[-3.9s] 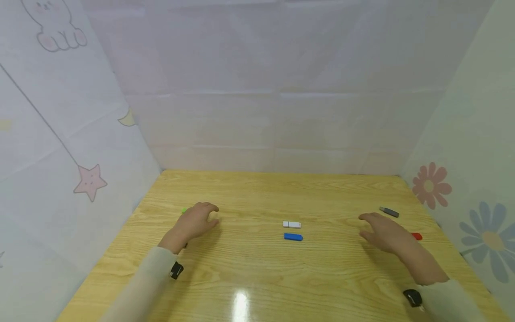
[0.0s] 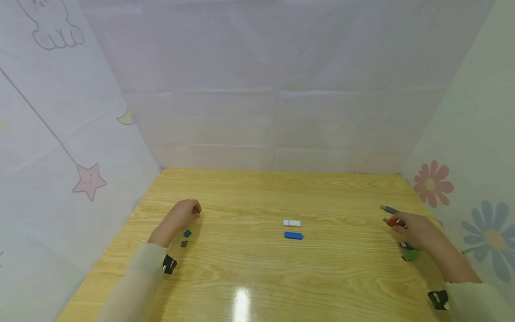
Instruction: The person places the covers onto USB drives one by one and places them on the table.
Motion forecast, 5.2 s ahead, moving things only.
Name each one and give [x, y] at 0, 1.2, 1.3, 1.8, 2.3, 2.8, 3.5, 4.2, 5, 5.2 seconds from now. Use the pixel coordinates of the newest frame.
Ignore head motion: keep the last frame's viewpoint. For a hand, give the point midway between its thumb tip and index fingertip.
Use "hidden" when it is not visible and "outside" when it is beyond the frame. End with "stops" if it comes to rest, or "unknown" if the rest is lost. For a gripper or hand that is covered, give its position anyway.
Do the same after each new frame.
red USB drive: [393, 223] [361, 222] [359, 223] [348, 223] [338, 221] [328, 221] [320, 221] [309, 222] [302, 224] [301, 224]
red USB cap: [197, 212] [229, 213] [231, 213] [244, 215] [252, 216] [261, 217] [274, 219] [280, 222] [285, 224] [287, 223]
left hand: [205, 214] [237, 216] [239, 217] [251, 219] [259, 219] [268, 220] [280, 222] [287, 225] [294, 226] [295, 226]
right hand: [398, 229] [367, 230] [365, 230] [355, 229] [344, 227] [334, 225] [326, 226] [314, 227] [307, 230] [306, 230]

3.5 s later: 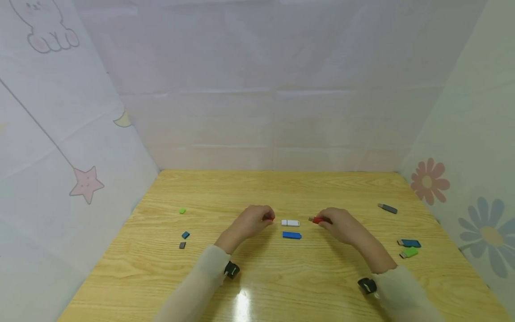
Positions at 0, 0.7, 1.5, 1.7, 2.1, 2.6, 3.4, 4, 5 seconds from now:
red USB drive: [318, 220] [307, 222] [300, 223] [299, 224] [299, 223] [298, 224] [297, 224] [295, 224] [294, 244]
red USB cap: [272, 219] [278, 222] [284, 223] [286, 223] [287, 222] [288, 223] [290, 223] [288, 223] [286, 243]
left hand: [279, 222] [285, 225] [292, 226] [294, 226] [295, 225] [296, 224] [298, 225] [296, 225] [293, 247]
right hand: [324, 225] [312, 226] [305, 229] [304, 229] [303, 229] [303, 229] [301, 228] [298, 228] [301, 248]

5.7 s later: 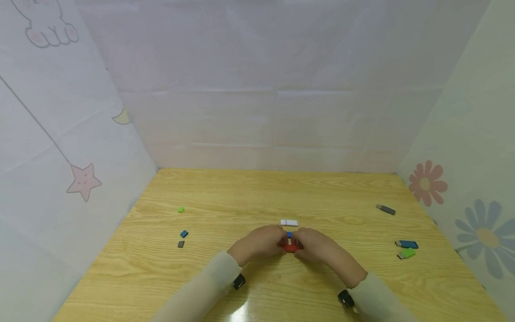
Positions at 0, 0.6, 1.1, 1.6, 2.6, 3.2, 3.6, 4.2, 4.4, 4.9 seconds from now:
left hand: [290, 253] [282, 241] [262, 235] [245, 230] [221, 229] [207, 226] [201, 227] [196, 229] [194, 231] [193, 235]
right hand: [300, 253] [304, 249] [315, 241] [330, 237] [354, 239] [378, 239] [387, 240] [394, 241] [397, 241] [401, 244]

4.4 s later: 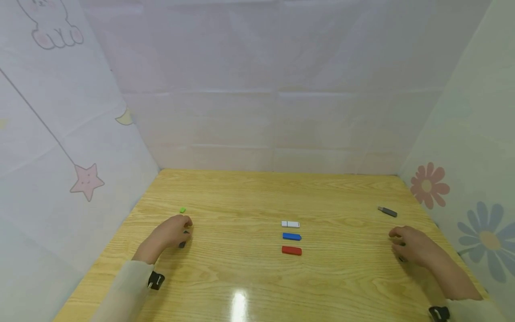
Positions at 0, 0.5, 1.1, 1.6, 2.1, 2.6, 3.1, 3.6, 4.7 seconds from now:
teal USB drive: [402, 244] [405, 245] [407, 245] [406, 243] [402, 243] [402, 243] [390, 232] [380, 233] [359, 232]
teal USB cap: [186, 232] [185, 232] [185, 232] [186, 231] [186, 231] [186, 233] [193, 223] [205, 223] [224, 219]
left hand: [195, 231] [194, 236] [193, 236] [192, 235] [192, 235] [192, 235] [200, 227] [212, 226] [232, 222]
right hand: [398, 243] [402, 247] [407, 247] [407, 245] [409, 246] [409, 247] [397, 238] [386, 238] [363, 237]

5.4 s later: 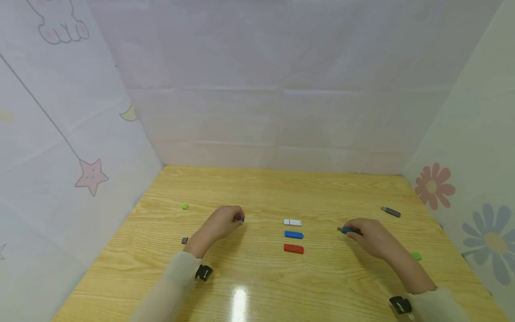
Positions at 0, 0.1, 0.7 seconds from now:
teal USB cap: [241, 218] [243, 219] [254, 219]
left hand: [249, 223] [251, 222] [261, 223]

